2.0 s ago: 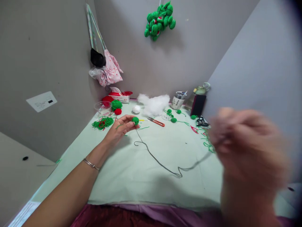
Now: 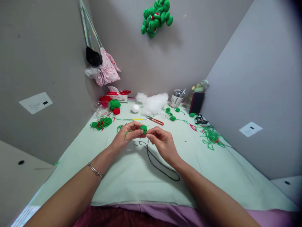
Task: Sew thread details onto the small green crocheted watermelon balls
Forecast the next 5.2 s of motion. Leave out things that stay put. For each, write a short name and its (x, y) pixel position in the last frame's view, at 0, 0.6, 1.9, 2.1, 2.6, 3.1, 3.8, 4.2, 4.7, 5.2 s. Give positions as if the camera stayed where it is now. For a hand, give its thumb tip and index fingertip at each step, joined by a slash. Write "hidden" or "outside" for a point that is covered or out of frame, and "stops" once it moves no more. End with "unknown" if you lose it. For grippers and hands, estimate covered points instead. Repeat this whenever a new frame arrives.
small green crocheted ball: (143, 129) (143, 131) (141, 132) (141, 131) (141, 130) (139, 123) (141, 128) (145, 132) (142, 125) (142, 127)
black thread with needle: (163, 170) (164, 169) (173, 151) (158, 150) (167, 141) (159, 176) (159, 171) (158, 171) (160, 170) (156, 165)
left hand: (143, 131)/(144, 127) (146, 134)/(145, 129) (141, 136)/(144, 130) (142, 135)/(144, 129) (142, 134)/(144, 129) (137, 124)/(140, 118) (143, 132)/(143, 124) (146, 136)/(147, 130) (139, 127)/(141, 121) (143, 130)/(144, 124)
right hand: (147, 134)/(147, 136) (148, 132)/(147, 132) (178, 111)/(173, 107) (147, 135)/(146, 134) (189, 136)/(186, 138) (163, 133)/(158, 134) (148, 133)/(147, 136) (148, 135)/(146, 140) (159, 128)/(151, 129) (152, 134)/(151, 136)

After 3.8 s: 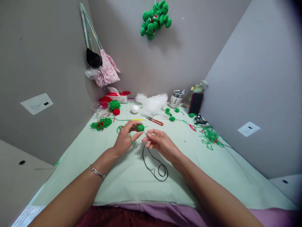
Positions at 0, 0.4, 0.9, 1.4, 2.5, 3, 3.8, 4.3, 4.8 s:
small green crocheted ball: (141, 128) (144, 132) (142, 125) (142, 127) (143, 129) (143, 130) (145, 134) (145, 135) (144, 129)
black thread with needle: (158, 170) (158, 170) (160, 170) (156, 165) stops
left hand: (143, 132)/(142, 125) (146, 136)/(146, 130) (139, 127)/(141, 121) (142, 131)/(143, 125) (144, 133)/(145, 127) (144, 133)/(145, 128) (149, 138)/(146, 132) (149, 138)/(146, 133) (144, 132)/(145, 127)
right hand: (147, 134)/(147, 136) (147, 135)/(145, 140) (158, 129)/(151, 129) (152, 134)/(151, 136) (151, 136)/(149, 139) (151, 136)/(150, 139) (150, 136)/(150, 138) (150, 138)/(149, 140) (152, 135)/(148, 137)

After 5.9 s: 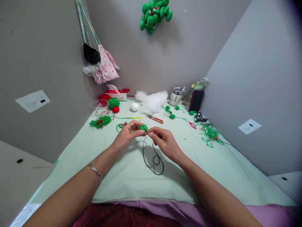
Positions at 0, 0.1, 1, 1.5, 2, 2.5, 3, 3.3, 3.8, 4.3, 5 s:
black thread with needle: (155, 163) (155, 163) (154, 162) (151, 155) (172, 144) (154, 138) (176, 139) (155, 155) (152, 151) stops
left hand: (144, 131)/(144, 126) (144, 131)/(144, 126) (148, 135)/(145, 130) (148, 137)/(149, 131) (145, 133)/(146, 128) (145, 132)/(145, 129) (145, 133)/(147, 128) (143, 130)/(146, 126) (144, 131)/(146, 127) stops
right hand: (149, 134)/(146, 136) (149, 134)/(145, 135) (150, 135)/(149, 133) (171, 113)/(169, 117) (190, 109)/(181, 111) (151, 127)/(151, 131) (204, 130)/(189, 129) (164, 127)/(159, 115) (158, 129)/(155, 131) (157, 130)/(154, 132) (157, 130)/(154, 133)

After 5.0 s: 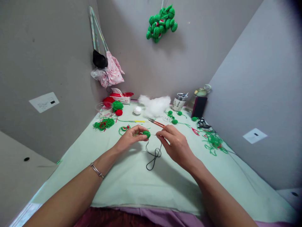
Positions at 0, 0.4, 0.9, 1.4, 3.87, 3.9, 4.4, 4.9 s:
small green crocheted ball: (147, 134) (149, 139) (150, 141) (149, 140) (133, 122) (132, 122) (121, 122) (135, 123)
black thread with needle: (154, 156) (155, 156) (154, 157) (154, 156) hidden hidden hidden (154, 175)
left hand: (148, 136)/(148, 132) (149, 143)/(147, 137) (144, 132)/(145, 138) (150, 145)/(151, 140) (136, 126)/(135, 117) (136, 126)/(135, 117) (126, 122)/(124, 118) (137, 125)/(136, 118)

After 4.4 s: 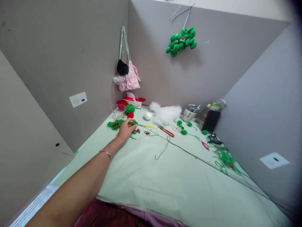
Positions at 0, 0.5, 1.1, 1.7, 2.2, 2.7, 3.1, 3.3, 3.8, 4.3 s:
small green crocheted ball: (134, 124) (148, 128) (156, 133) (157, 135) (158, 135) (156, 135) (157, 136) stops
black thread with needle: hidden (167, 179) (166, 172) stops
left hand: (138, 126)/(137, 122) (150, 130)/(149, 123) (156, 136)/(156, 130) (158, 137)/(156, 133) (159, 138)/(155, 135) (158, 138)/(154, 134) (158, 138)/(155, 135) (158, 138)/(157, 132) (158, 138)/(157, 133) (159, 139)/(157, 135)

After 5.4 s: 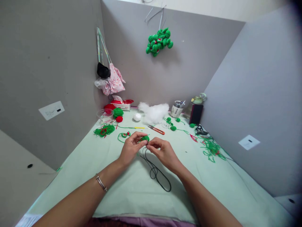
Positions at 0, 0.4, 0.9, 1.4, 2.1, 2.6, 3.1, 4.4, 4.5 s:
small green crocheted ball: (145, 139) (147, 141) (150, 147) (146, 145) (145, 140) (143, 143) (144, 139) (145, 141) (145, 141)
black thread with needle: (157, 173) (157, 173) (156, 171) (180, 147) (158, 152) (158, 151) (164, 159) (154, 160) (155, 160)
left hand: (148, 141)/(147, 136) (149, 143)/(149, 137) (152, 151)/(152, 146) (148, 149)/(149, 144) (148, 143)/(147, 139) (145, 146)/(146, 142) (144, 142)/(146, 136) (146, 144)/(147, 138) (147, 144)/(148, 138)
right hand: (147, 146)/(147, 149) (155, 138)/(154, 139) (166, 128)/(166, 133) (251, 101)/(229, 110) (159, 136)/(158, 137) (169, 133)/(167, 138) (174, 131)/(168, 134) (151, 141)/(149, 145) (152, 141)/(149, 146)

